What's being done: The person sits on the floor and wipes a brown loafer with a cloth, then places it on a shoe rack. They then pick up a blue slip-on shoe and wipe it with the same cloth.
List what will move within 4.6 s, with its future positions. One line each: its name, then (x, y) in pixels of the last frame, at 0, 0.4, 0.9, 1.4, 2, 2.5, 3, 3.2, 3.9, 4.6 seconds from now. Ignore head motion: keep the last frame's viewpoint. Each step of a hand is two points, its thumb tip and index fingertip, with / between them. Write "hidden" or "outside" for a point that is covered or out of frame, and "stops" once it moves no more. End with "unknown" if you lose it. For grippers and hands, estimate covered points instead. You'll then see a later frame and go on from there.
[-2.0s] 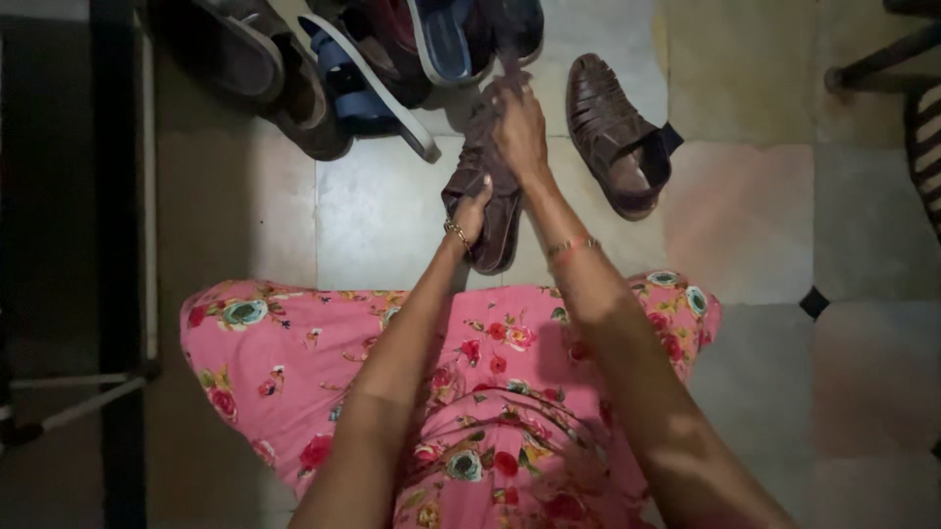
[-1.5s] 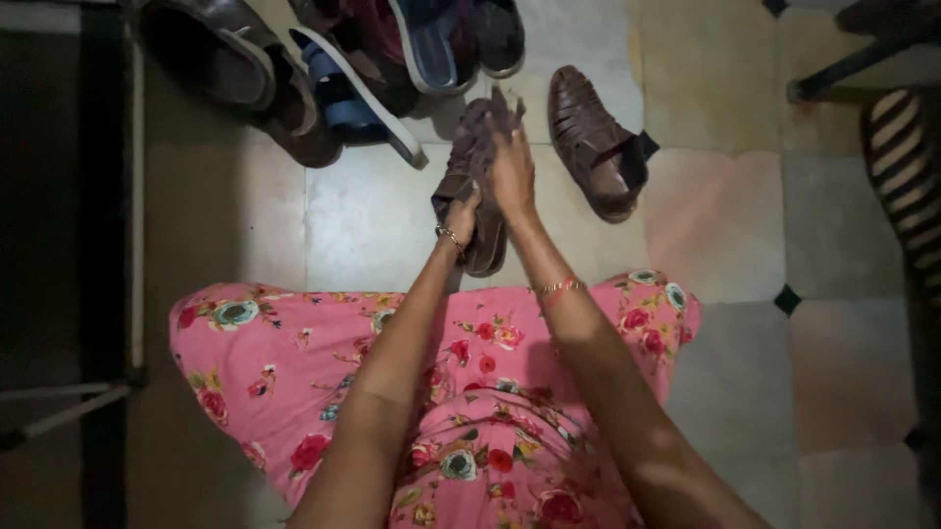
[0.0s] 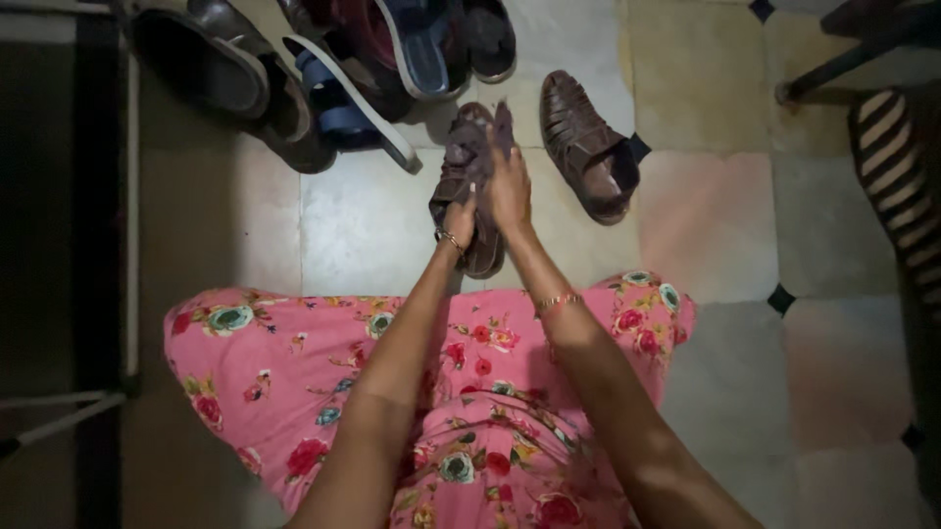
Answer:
brown woven leather loafer: (469, 191) (472, 193) (474, 189) (477, 186) (476, 184) (480, 187) (485, 193) (476, 207) stops
dark purplish-brown cloth: (487, 154) (493, 238) (476, 148) (480, 145) (496, 205) (480, 133) (515, 218) (512, 259) (507, 187) (439, 213)
left hand: (475, 187)/(480, 204) (484, 201)/(487, 185) (469, 194)/(481, 180) (477, 190)/(484, 177) (476, 189)/(487, 183) (480, 191)/(487, 189) (470, 178)/(492, 170) (493, 190)/(497, 179) (500, 228)/(483, 199) (492, 218)/(486, 185)
right hand: (497, 175)/(494, 127) (484, 245)/(495, 210) (476, 150)/(472, 121) (496, 154)/(472, 119) (496, 211)/(497, 179) (480, 122)/(474, 93) (519, 231)/(519, 188) (518, 249)/(520, 220) (495, 196)/(486, 175) (424, 246)/(402, 227)

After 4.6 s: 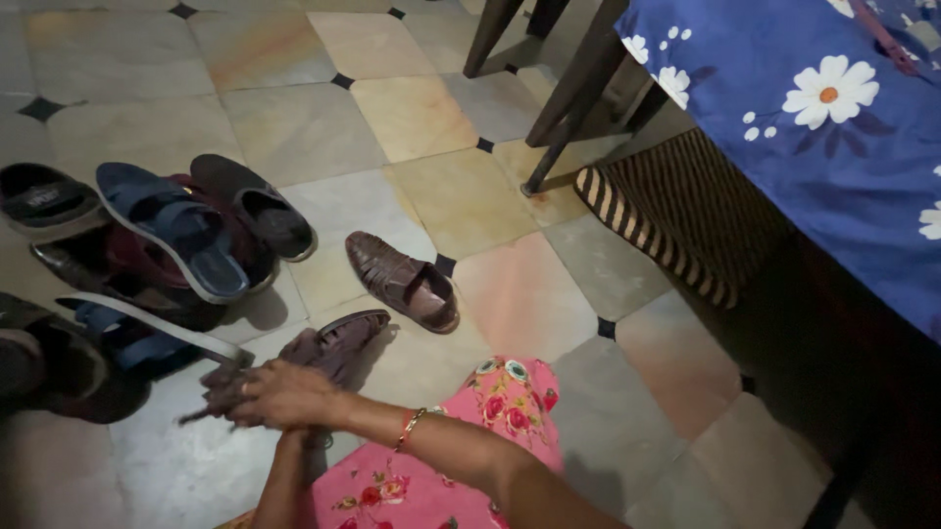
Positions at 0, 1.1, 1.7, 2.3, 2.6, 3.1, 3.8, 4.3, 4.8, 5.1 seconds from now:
brown woven leather loafer: (304, 367) (300, 367) (290, 366) (319, 351) (308, 372) (310, 372) (310, 372) (312, 366) (305, 372) (309, 374)
dark purplish-brown cloth: (269, 385) (261, 384) (239, 402) (309, 313) (293, 343) (278, 312) (301, 340) (288, 312) (306, 309) (311, 341)
left hand: (330, 366)/(313, 340) (320, 360)/(304, 366) (302, 364)/(296, 360) (316, 328)/(320, 307) (289, 354)/(308, 333) (277, 357)/(308, 341) stops
right hand: (264, 424)/(233, 417) (252, 409)/(219, 409) (223, 446)/(213, 440) (313, 344)/(296, 325) (296, 374)/(293, 353) (294, 330)/(281, 306) (304, 380)/(293, 351) (300, 328)/(287, 309) (311, 334)/(303, 312) (314, 380)/(306, 350)

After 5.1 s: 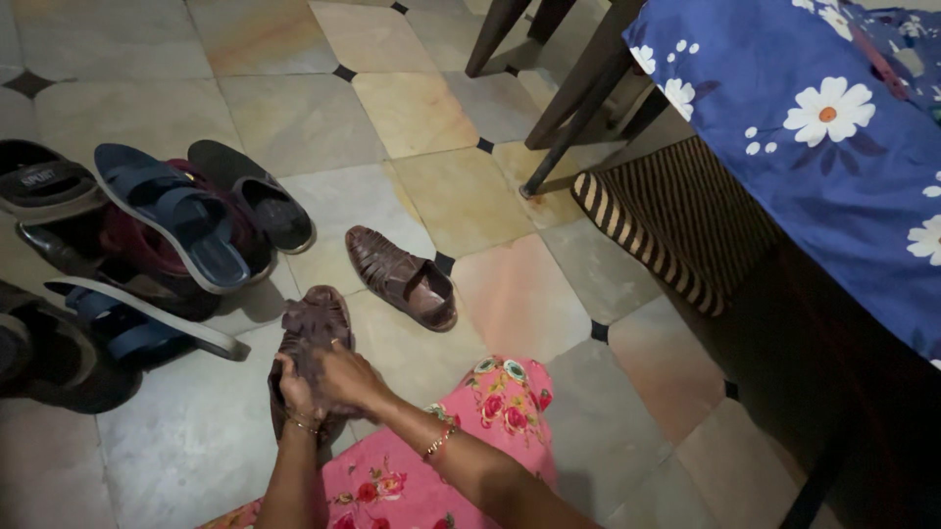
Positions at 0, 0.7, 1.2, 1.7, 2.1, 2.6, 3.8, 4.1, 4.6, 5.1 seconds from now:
dark purplish-brown cloth: (315, 335) (317, 280) (333, 328) (341, 323) (306, 297) (331, 333) (357, 319) (349, 375) (305, 399) (308, 331)
left hand: (277, 352)/(312, 334) (278, 353)/(310, 348) (272, 350)/(307, 333) (280, 351)/(309, 334) (274, 353)/(305, 329) (269, 352)/(301, 329) (354, 374)/(324, 359) (356, 379)/(329, 360) (351, 379)/(328, 359) (335, 366)/(319, 372)
right hand: (317, 375)/(309, 344) (317, 301)/(309, 272) (334, 353)/(335, 305) (335, 342)/(334, 303) (313, 317)/(302, 286) (327, 351)/(331, 312) (366, 337)/(337, 309) (303, 412)/(274, 409) (325, 399)/(295, 398) (345, 331)/(313, 316)

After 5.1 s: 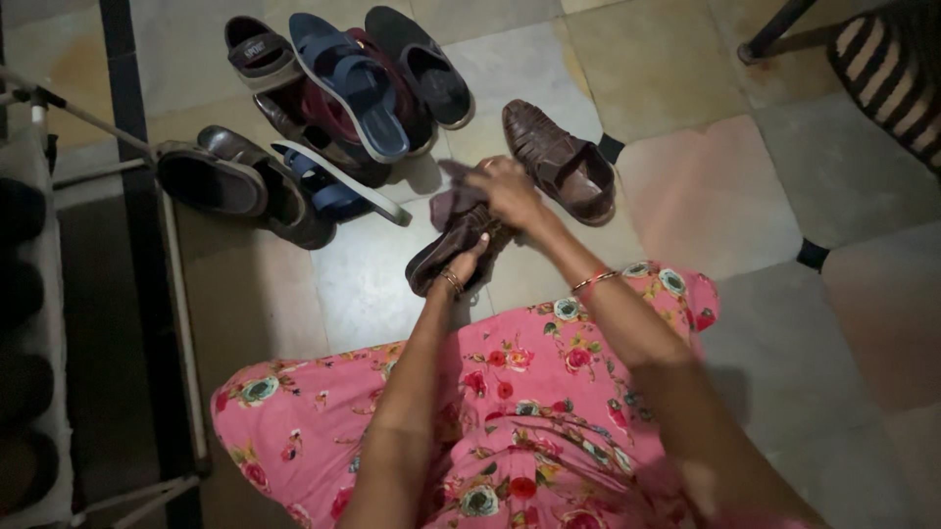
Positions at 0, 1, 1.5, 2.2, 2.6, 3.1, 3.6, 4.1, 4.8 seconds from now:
dark purplish-brown cloth: (463, 198) (487, 185) (445, 248) (481, 189) (488, 196) (453, 182) (453, 172) (455, 185) (464, 197)
left hand: (488, 237)/(477, 241) (482, 232)/(468, 238) (487, 239)/(462, 229) (481, 229)/(477, 242) (464, 211)/(480, 219) (437, 203)/(462, 192) stops
right hand: (497, 204)/(468, 184) (515, 191)/(493, 168) (434, 267)/(410, 259) (499, 198)/(486, 181) (485, 239)/(485, 217) (455, 206)/(448, 180) (461, 199)/(458, 179) (468, 206)/(465, 188) (474, 229)/(470, 207)

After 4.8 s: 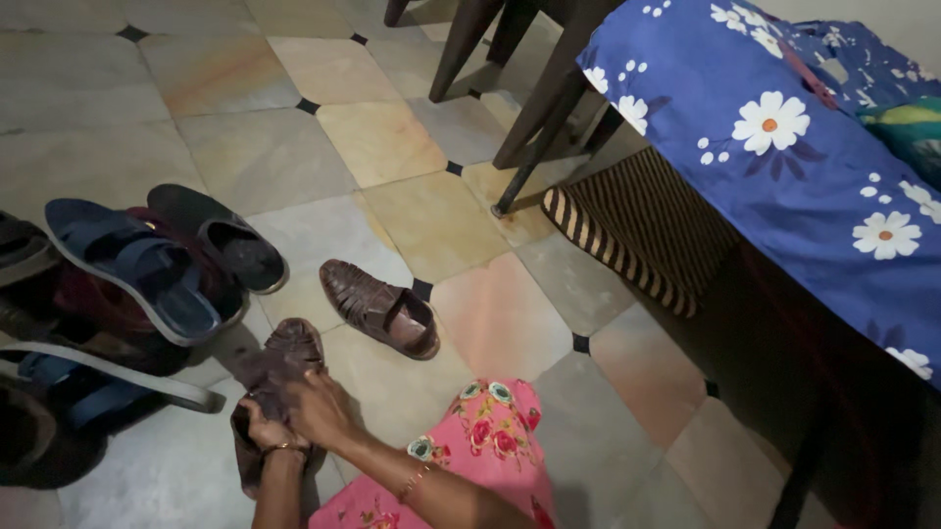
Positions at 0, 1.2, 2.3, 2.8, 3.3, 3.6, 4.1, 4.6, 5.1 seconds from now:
brown woven leather loafer: (279, 407) (289, 399) (279, 396) (276, 404) (285, 390) (285, 392) (287, 390) (279, 386) (278, 385)
dark purplish-brown cloth: (275, 379) (341, 371) (266, 343) (259, 352) (291, 401) (286, 354) (245, 323) (280, 365) (270, 342)
left hand: (239, 395)/(272, 370) (334, 389)/(306, 418) (265, 382)/(286, 385) (269, 385)/(278, 380) (272, 379)/(296, 380) (275, 382)/(293, 376) (285, 373)/(297, 403) (274, 375)/(287, 388) (270, 376)/(280, 373)
right hand: (293, 410)/(284, 388) (343, 395)/(344, 381) (287, 352)/(288, 322) (271, 371)/(264, 335) (299, 434)/(289, 398) (289, 374)/(282, 342) (259, 331)/(258, 312) (290, 402)/(281, 369) (285, 365)/(266, 332)

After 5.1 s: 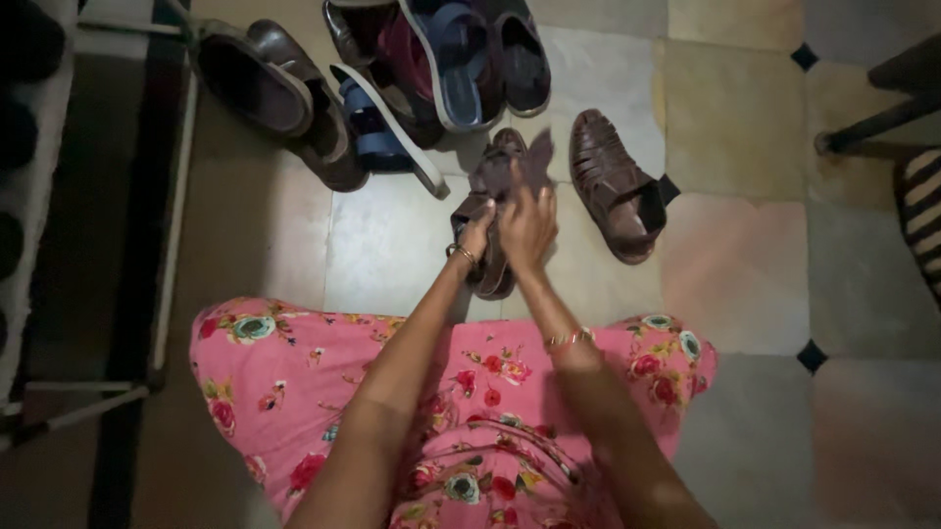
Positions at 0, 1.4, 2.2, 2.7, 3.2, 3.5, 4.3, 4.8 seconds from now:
dark purplish-brown cloth: (513, 173) (564, 191) (426, 232) (485, 213) (488, 209) (436, 228) (514, 195) (428, 225)
left hand: (492, 204)/(498, 205) (508, 258)/(484, 242) (476, 215)/(464, 212) (505, 231)/(508, 220) (506, 239)/(506, 223) (483, 216)/(475, 207) (505, 223)/(509, 218) (479, 214)/(473, 205)
right hand: (513, 202)/(515, 162) (568, 216)/(578, 187) (431, 238)/(418, 228) (517, 235)/(496, 215) (502, 233)/(489, 210) (445, 234)/(422, 227) (531, 210)/(516, 189) (431, 237)/(419, 219)

